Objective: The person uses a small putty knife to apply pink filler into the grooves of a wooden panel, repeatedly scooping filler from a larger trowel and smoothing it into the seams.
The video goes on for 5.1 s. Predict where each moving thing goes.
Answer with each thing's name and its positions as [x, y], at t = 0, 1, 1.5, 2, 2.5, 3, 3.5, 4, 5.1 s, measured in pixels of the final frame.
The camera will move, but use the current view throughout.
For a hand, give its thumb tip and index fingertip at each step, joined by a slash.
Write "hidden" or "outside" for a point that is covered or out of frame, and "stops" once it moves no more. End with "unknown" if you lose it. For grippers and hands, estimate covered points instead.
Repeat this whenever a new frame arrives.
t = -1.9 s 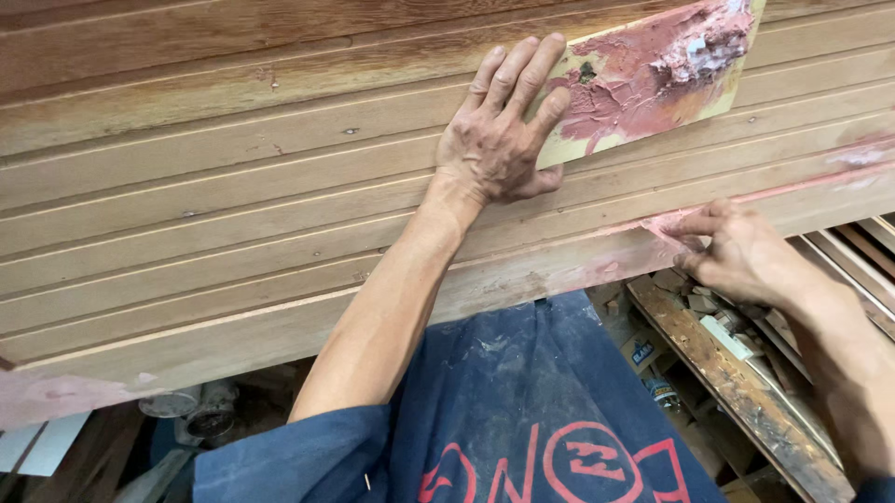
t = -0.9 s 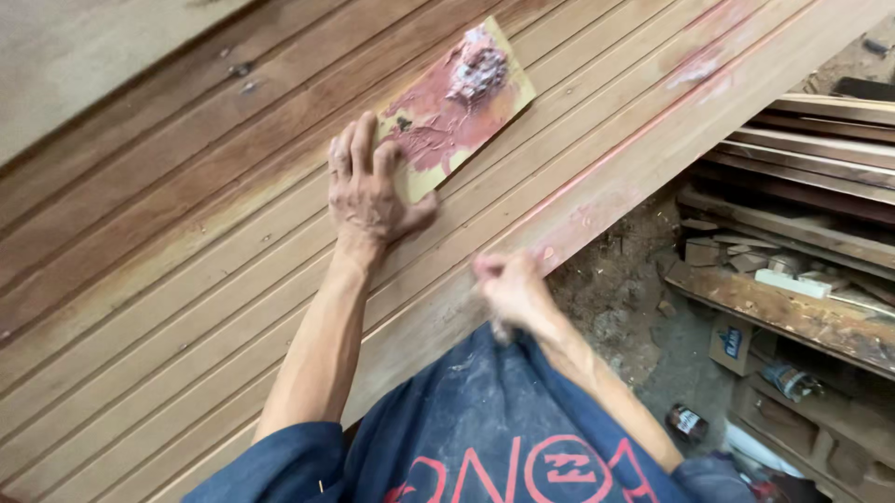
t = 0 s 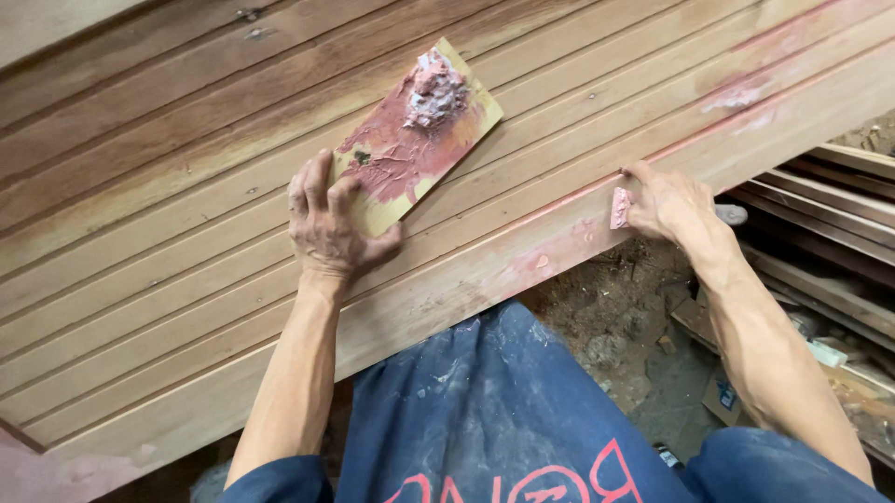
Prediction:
small putty knife: [636, 211] [543, 220] [497, 187] [510, 134] [548, 214] [534, 238] [582, 220] [551, 227] [554, 241]
yellow board with pink filler: [413, 137] [454, 126] [451, 131] [448, 133] [442, 126] [431, 117] stops
left hand: [390, 217]/[352, 178] [432, 217]/[398, 173] [428, 213]/[395, 168] [430, 216]/[397, 173] [420, 214]/[391, 165] [419, 216]/[385, 160] [417, 214]/[381, 157] [423, 221]/[386, 162] [413, 213]/[384, 163]
right hand: [635, 212]/[630, 167] [532, 219]/[528, 185] [508, 194]/[497, 175] [523, 151]/[492, 134] [575, 226]/[545, 199] [556, 251]/[532, 227] [572, 222]/[561, 223] [567, 243]/[548, 218] [570, 241]/[565, 195]

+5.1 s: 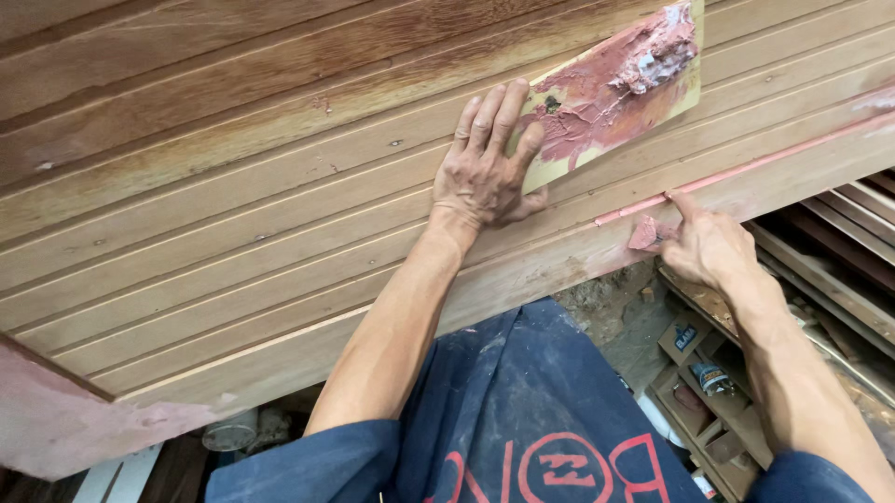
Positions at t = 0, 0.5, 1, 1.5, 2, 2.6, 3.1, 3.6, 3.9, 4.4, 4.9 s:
small putty knife: [657, 238] [575, 264] [669, 247] [664, 247] [636, 269] [708, 202] [704, 197] [714, 222] [678, 229] [563, 280] [649, 148]
yellow board with pink filler: [610, 92] [607, 93] [609, 95] [615, 112] [605, 118] [607, 117] [605, 112] [607, 110] [612, 114] [610, 108] [601, 124]
left hand: [544, 188]/[537, 129] [541, 187]/[534, 127] [547, 190]/[536, 131] [546, 191]/[543, 140] [541, 198]/[537, 146] [542, 202]/[532, 151] [543, 201]/[533, 153] [546, 199]/[534, 151] [546, 201]/[536, 151] [547, 201]/[537, 147] [542, 207]/[534, 151]
right hand: [680, 242]/[679, 192] [589, 274]/[594, 213] [657, 255]/[662, 247] [660, 246]/[660, 224] [623, 275]/[623, 248] [723, 222]/[709, 197] [730, 216]/[724, 213] [733, 226]/[728, 174] [697, 231]/[702, 186] [573, 283]/[559, 235] [641, 176]/[649, 141]

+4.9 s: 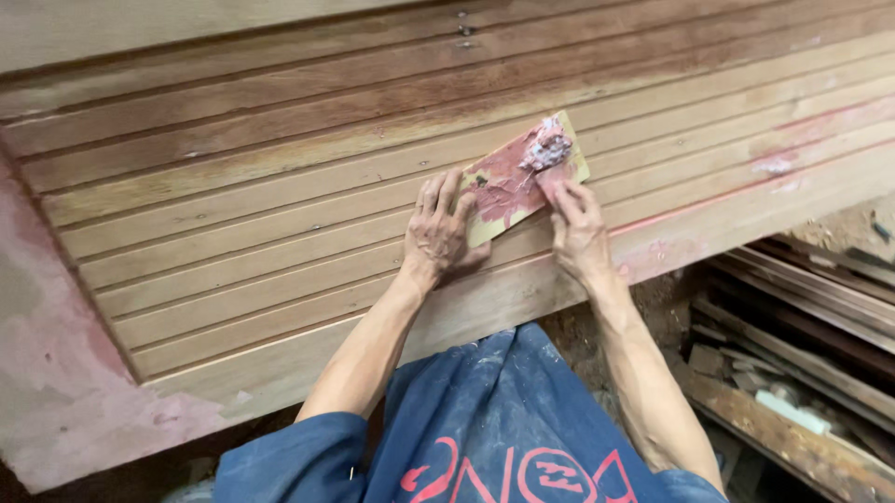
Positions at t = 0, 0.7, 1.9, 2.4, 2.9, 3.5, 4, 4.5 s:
small putty knife: [558, 193] [567, 207] [572, 266] [575, 270] [605, 259] [623, 277] [605, 278] [566, 284]
yellow board with pink filler: [519, 176] [524, 203] [503, 167] [501, 168] [502, 167] [505, 169] stops
left hand: [485, 243]/[471, 196] [489, 262]/[474, 225] [466, 242]/[451, 192] [464, 241]/[445, 195] [461, 239]/[447, 195] [464, 237]/[450, 195] stops
right hand: [557, 215]/[556, 187] [572, 221]/[558, 207] [580, 273]/[563, 257] [580, 283]/[600, 275] [617, 271]/[598, 253] [618, 268]/[612, 272] [619, 281]/[607, 242] [582, 288]/[580, 246]

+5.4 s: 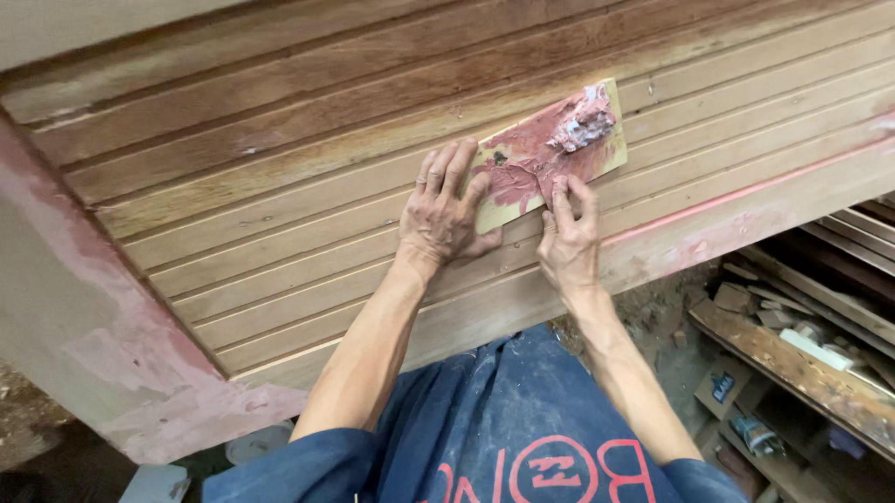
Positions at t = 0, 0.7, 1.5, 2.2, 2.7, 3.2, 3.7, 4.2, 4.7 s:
small putty knife: [561, 204] [572, 178] [590, 207] [649, 225] [643, 222] [646, 230] [623, 239] [587, 253] [596, 265]
yellow board with pink filler: [548, 154] [547, 152] [548, 154] [543, 134] [543, 133] [545, 136] [547, 141] [545, 136] [553, 139]
right hand: [551, 212]/[555, 176] [561, 196]/[565, 166] [614, 219]/[580, 205] [669, 247]/[647, 224] [666, 224]/[652, 224] [673, 259]/[646, 231] [642, 250]/[628, 239] [604, 274]/[585, 255] [616, 296]/[618, 282]

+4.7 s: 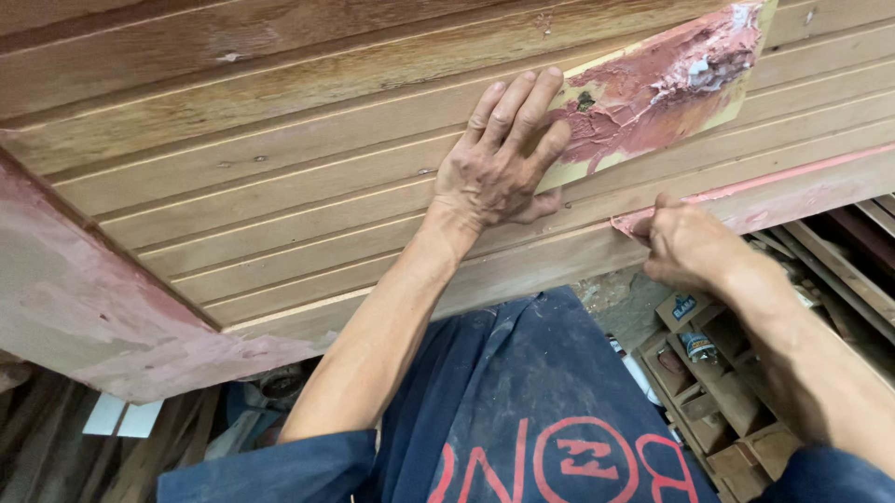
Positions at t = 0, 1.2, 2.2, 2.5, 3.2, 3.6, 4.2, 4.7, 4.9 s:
small putty knife: [639, 231] [734, 212] [709, 220] [688, 229] [553, 277] [733, 236] [580, 268] [686, 180] [622, 206]
yellow board with pink filler: [652, 89] [639, 98] [637, 98] [641, 100] [635, 88] [634, 90] [650, 92] [678, 89] [685, 98]
left hand: [558, 195]/[558, 128] [553, 183]/[550, 132] [553, 185]/[549, 133] [554, 186]/[553, 134] [545, 182]/[547, 120] [546, 182]/[546, 120] [565, 177]/[570, 121] [590, 177]/[601, 119] [597, 184]/[613, 127]
right hand: [655, 268]/[659, 252] [752, 242]/[729, 210] [724, 232]/[734, 181] [705, 239]/[711, 192] [568, 275]/[567, 224] [712, 241]/[708, 220] [581, 256]/[585, 231] [697, 164]/[680, 163] [635, 189]/[627, 190]

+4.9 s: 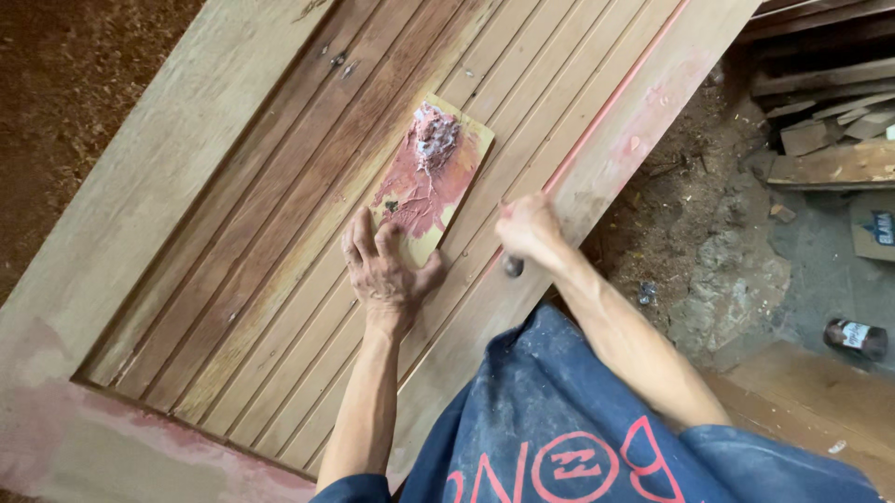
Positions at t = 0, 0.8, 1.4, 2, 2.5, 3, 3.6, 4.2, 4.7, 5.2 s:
small putty knife: [509, 238] [493, 275] [460, 231] [455, 200] [523, 205] [505, 247] [548, 208] [535, 222] [581, 196] [556, 238]
yellow board with pink filler: [428, 177] [425, 199] [420, 204] [404, 219] [395, 207] [385, 195] [380, 196] [384, 195] [385, 197] [392, 197]
left hand: [433, 255]/[397, 226] [440, 270]/[401, 254] [429, 276]/[381, 258] [409, 286]/[364, 258] [403, 279]/[362, 253] stops
right hand: [505, 222]/[504, 225] [482, 268]/[484, 268] [471, 246]/[438, 228] [471, 211]/[443, 205] [533, 215]/[522, 200] [522, 253]/[502, 246] [567, 218]/[550, 214] [555, 231]/[533, 226] [588, 193]/[581, 187] [567, 235]/[540, 197]

